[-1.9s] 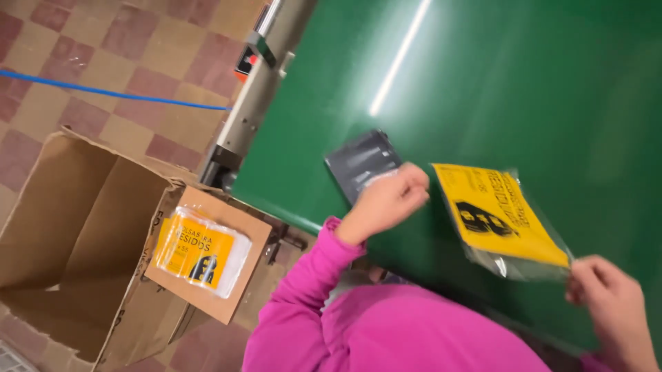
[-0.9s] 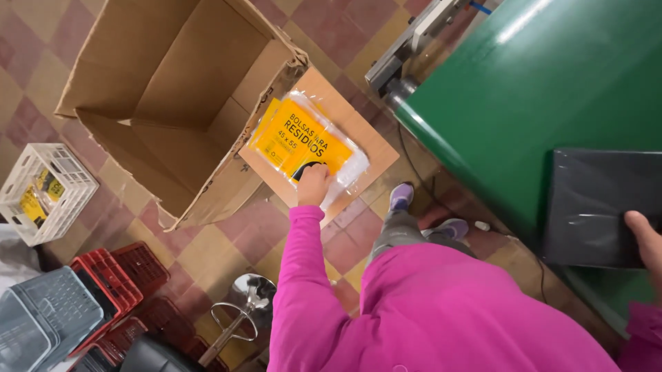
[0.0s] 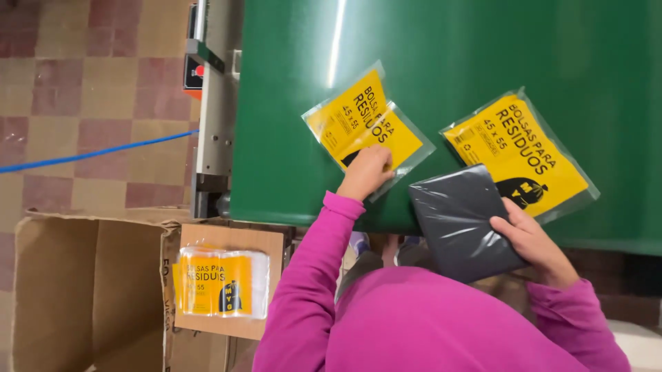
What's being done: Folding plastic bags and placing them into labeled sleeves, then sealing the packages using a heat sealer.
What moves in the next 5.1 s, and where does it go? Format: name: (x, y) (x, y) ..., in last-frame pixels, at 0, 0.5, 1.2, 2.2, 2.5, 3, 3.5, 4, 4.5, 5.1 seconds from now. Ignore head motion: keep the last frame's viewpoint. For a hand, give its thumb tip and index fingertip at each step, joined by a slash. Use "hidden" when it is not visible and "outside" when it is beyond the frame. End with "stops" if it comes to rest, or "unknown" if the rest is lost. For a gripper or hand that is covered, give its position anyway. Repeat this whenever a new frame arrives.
folded black plastic bags: (465, 222) (421, 217) (412, 218) (393, 213) (469, 220) hidden hidden hidden hidden hidden
yellow printed plastic sleeve: (367, 129) (380, 119) (388, 118) (388, 166) (514, 229) outside outside outside outside outside
left hand: (392, 173)/(387, 166) (408, 164)/(405, 155) (411, 163)/(411, 157) (362, 222)/(355, 220) (435, 257)/(427, 250) outside outside outside outside outside
right hand: (492, 220)/(482, 200) (447, 211)/(443, 193) (428, 207)/(432, 189) (433, 201)/(433, 201) (556, 202)/(555, 194) outside outside outside outside outside

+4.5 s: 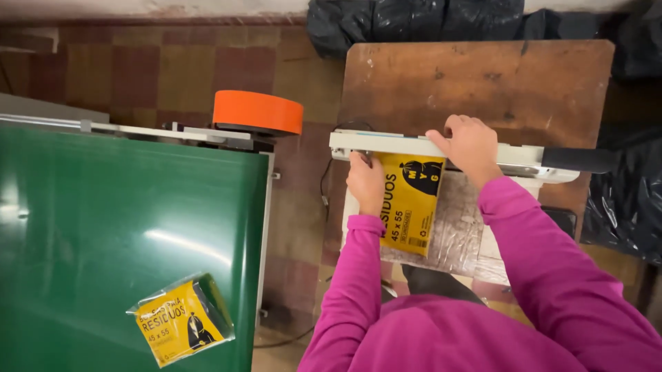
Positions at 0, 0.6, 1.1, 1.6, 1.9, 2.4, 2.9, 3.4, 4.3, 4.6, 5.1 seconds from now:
yellow printed package of bags: (182, 319) (182, 319) (182, 319) (181, 307) (190, 313) (232, 263) (299, 228) (317, 238) (451, 186) (453, 185) (457, 191)
yellow printed plastic sleeve: (410, 203) (407, 208) (562, 220) stops
white heat sealer arm: (476, 152) (458, 155) (448, 145) (456, 135) (461, 128) (456, 119) (466, 109) (496, 112) stops
left hand: (372, 157)/(365, 162) (368, 161)/(361, 163) (307, 203)/(297, 201) (179, 270)/(178, 261) (180, 282)/(178, 274) (207, 293)/(204, 296) (252, 270)/(250, 266) (271, 265)/(270, 261) (396, 167)/(400, 168) (411, 147)/(406, 153) (409, 150)/(403, 157)
right hand: (429, 135)/(449, 135) (420, 138)/(441, 139) (449, 154)/(469, 145) unknown

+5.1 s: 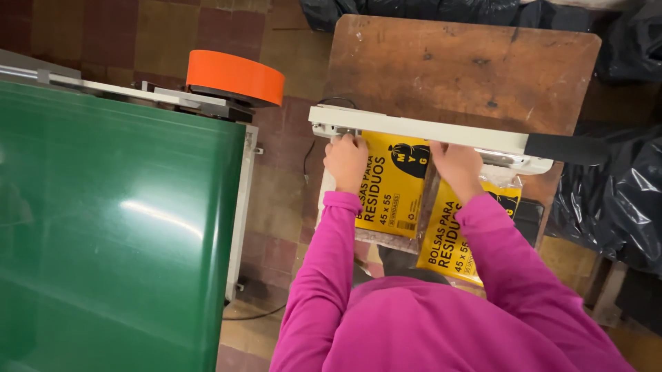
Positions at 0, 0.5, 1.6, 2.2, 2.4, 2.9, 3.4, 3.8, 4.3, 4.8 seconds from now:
yellow printed package of bags: (392, 186) (391, 185) (402, 177) (405, 178) (406, 179) (402, 188) (395, 206) (307, 304) outside outside
yellow printed plastic sleeve: (462, 234) (462, 234) (462, 234) (462, 234) (462, 234) (462, 234) (475, 246) (403, 305) outside outside
white heat sealer arm: (457, 134) (445, 140) (458, 136) (457, 135) (456, 137) (489, 134) (489, 134) (489, 134) hidden hidden
left hand: (357, 137)/(352, 143) (363, 137)/(354, 144) (357, 183)/(352, 185) (383, 186)/(360, 172) (389, 186)/(362, 172) (390, 185)/(364, 172) (381, 195)/(370, 181) (318, 291)/(307, 268) outside outside
right hand: (432, 141)/(442, 150) (419, 125)/(438, 126) (442, 123)/(457, 124) (441, 124)/(456, 126) (439, 124)/(454, 125) (480, 179)/(488, 176) (490, 228)/(506, 215) (447, 266)/(444, 242) outside (330, 318)/(327, 315)

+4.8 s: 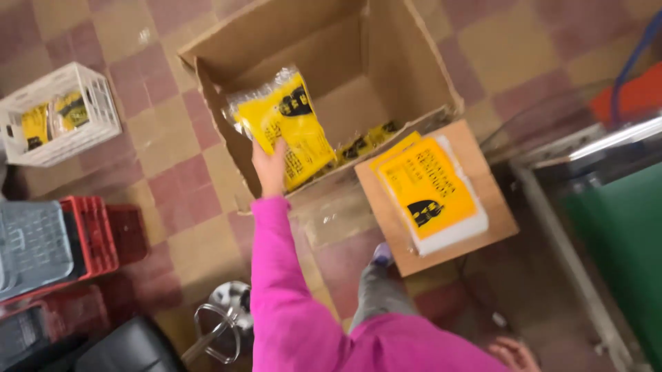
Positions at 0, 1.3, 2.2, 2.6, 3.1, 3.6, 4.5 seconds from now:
left hand: (284, 145)/(268, 135) outside outside outside outside outside outside
right hand: (501, 346)/(498, 336) outside/(584, 371) outside outside outside outside outside

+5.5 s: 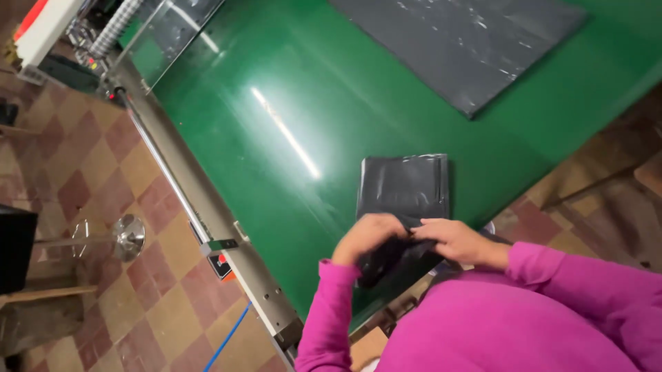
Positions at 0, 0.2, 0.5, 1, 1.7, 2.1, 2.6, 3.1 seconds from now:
stack of black plastic bags: (401, 207) (409, 204) (381, 230) (383, 194) stops
stack of black plastic bags: (455, 36) (455, 36) (451, 54) (445, 31) (467, 51) (463, 59) (495, 58) (515, 53)
left hand: (396, 231)/(395, 235) (363, 205)/(379, 210) (353, 229)/(340, 227) (519, 117)/(488, 97) (435, 66)/(427, 70) (430, 75)/(424, 84) (416, 72)/(412, 74) (507, 63)/(480, 40)
right hand: (431, 244)/(417, 231) (445, 218)/(439, 214) (539, 93)/(548, 91) (540, 50)/(550, 37) outside outside (577, 20)/(565, 11) (478, 44)/(478, 19)

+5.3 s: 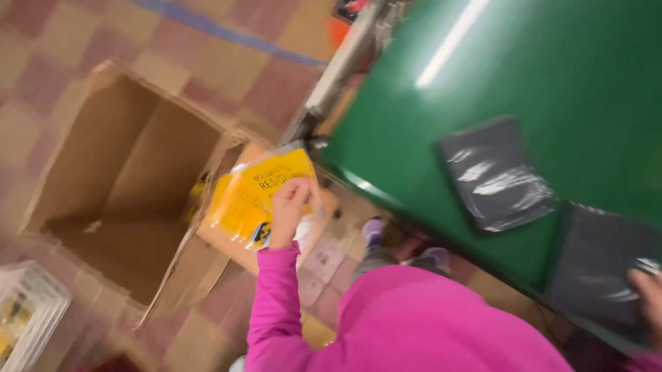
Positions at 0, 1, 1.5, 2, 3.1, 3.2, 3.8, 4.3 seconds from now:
stack of black plastic bags: (494, 174) (494, 174) (494, 174) (494, 174) (480, 181) (465, 180) (494, 204) (482, 204)
stack of black plastic bags: (605, 269) (599, 242) (591, 236) (591, 236) hidden hidden hidden hidden
yellow printed plastic sleeve: (275, 186) outside outside outside (509, 210) (509, 210) hidden hidden
left hand: (310, 191)/(315, 189) (607, 198)/(614, 189) (543, 183)/(532, 172) (552, 186)/(544, 176) (448, 169)/(444, 154) (381, 189)/(376, 184) (262, 240)/(256, 238) (261, 240)/(254, 238)
right hand: (630, 274)/(630, 275) (596, 239)/(592, 226) (612, 196)/(601, 204) (604, 228)/(599, 231) (493, 177)/(518, 159) (483, 176)/(497, 170) (510, 205)/(508, 207) (496, 206)/(492, 215)

